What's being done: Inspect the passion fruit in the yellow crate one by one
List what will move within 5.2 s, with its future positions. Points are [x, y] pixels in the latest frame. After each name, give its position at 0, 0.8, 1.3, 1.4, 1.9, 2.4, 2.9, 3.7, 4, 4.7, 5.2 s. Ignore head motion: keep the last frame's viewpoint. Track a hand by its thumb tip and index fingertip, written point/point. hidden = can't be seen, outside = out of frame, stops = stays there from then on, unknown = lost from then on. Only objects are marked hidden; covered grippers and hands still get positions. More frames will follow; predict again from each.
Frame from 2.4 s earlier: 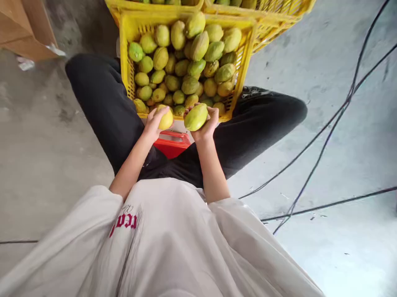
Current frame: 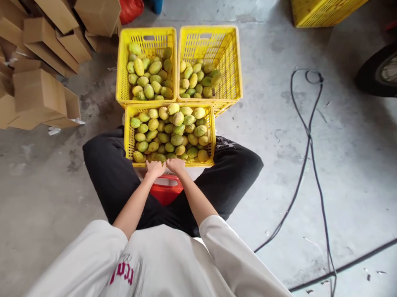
left hand: [165, 162]/[163, 167] [166, 162]/[163, 167] [162, 153]/[163, 149] [159, 155]/[160, 145] [157, 153]/[159, 144] [156, 153]/[156, 146] [161, 159]/[162, 148] [162, 158]/[159, 151] [163, 158]/[160, 152] stops

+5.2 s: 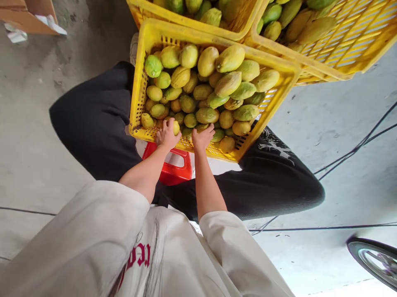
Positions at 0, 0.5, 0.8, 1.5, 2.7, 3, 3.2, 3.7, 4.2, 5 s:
brownish green oval fruit: [202, 127] [204, 128] [199, 131] [195, 126] [193, 127] stops
right hand: [196, 131]/[209, 124] [196, 129]/[206, 126] [191, 133]/[200, 127] [189, 128]/[197, 121] [188, 125]/[194, 121] stops

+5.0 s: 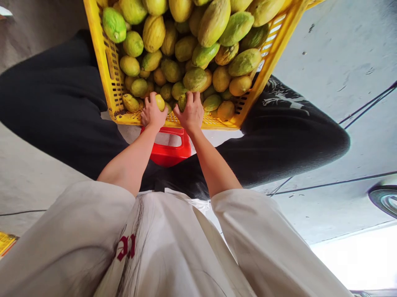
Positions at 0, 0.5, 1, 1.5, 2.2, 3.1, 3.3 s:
pale yellow oval fruit: [159, 102] [159, 102] [159, 102] [159, 102] [158, 103] outside [189, 9]
brownish green oval fruit: [182, 101] [183, 101] [183, 102] [183, 101] [182, 102] [226, 52] [251, 25]
left hand: [167, 107]/[160, 93] [164, 109]/[159, 94] [165, 108]/[160, 93] [168, 105]/[161, 91] [165, 108]/[160, 93] outside outside

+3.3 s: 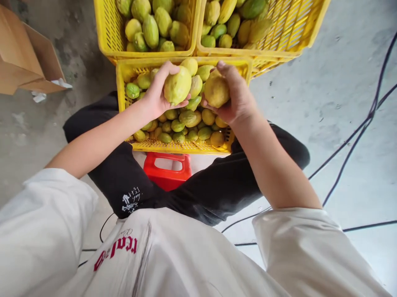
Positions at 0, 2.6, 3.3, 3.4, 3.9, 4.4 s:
pale yellow oval fruit: [177, 85] [179, 102] [178, 107] stops
brownish green oval fruit: [216, 90] [203, 101] [200, 103] [200, 103] [197, 105] [198, 106]
left hand: [175, 68]/[184, 70] [186, 86]/[184, 90] unknown
right hand: [215, 65]/[202, 73] [196, 75]/[198, 88] [192, 77]/[197, 90] [195, 76]/[196, 91] [186, 81]/[195, 90] [193, 83]/[194, 90]

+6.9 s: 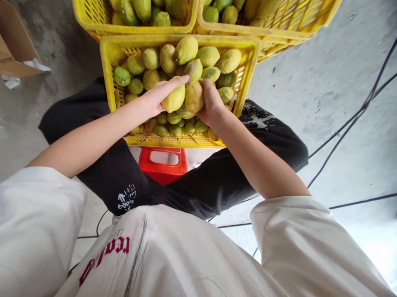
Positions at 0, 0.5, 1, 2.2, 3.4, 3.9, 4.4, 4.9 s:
pale yellow oval fruit: [174, 96] [172, 92] [174, 90] [178, 86] [174, 91] stops
left hand: [186, 76]/[186, 81] [180, 76]/[180, 80] [177, 70]/[182, 76] [174, 70]/[183, 72] [182, 69]/[183, 76] [188, 76]/[186, 78] [182, 70]/[183, 79] [179, 73]/[187, 73]
right hand: [198, 78]/[193, 81] [181, 75]/[189, 83] [189, 62]/[189, 79] [193, 64]/[193, 77] [184, 67]/[190, 73] [199, 53]/[190, 76] [198, 60]/[188, 72] [188, 58]/[189, 76]

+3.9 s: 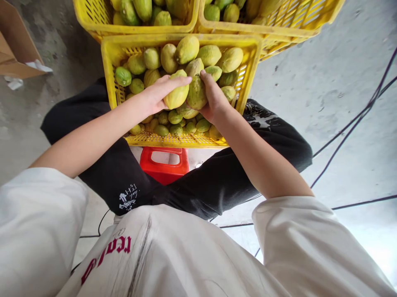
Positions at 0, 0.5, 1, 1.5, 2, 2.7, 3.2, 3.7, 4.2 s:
pale yellow oval fruit: [176, 91] [175, 90] [174, 92] [178, 94] [179, 93] [178, 93] [178, 92] [175, 84] [157, 57]
brownish green oval fruit: [197, 92] [196, 92] [195, 97] [200, 97] [200, 96] [200, 95] [197, 95] [194, 95] outside
left hand: [188, 76]/[187, 77] [182, 70]/[184, 79] [180, 73]/[188, 72] [183, 81]/[188, 77] [183, 84]/[189, 77] [178, 84]/[185, 82] [175, 92]/[183, 79] [175, 76]/[179, 73] [146, 42]/[150, 40]
right hand: [200, 53]/[190, 75] [199, 59]/[188, 71] [189, 58]/[190, 76] [198, 74]/[195, 78] [201, 73]/[195, 78] [202, 72]/[194, 80] unknown

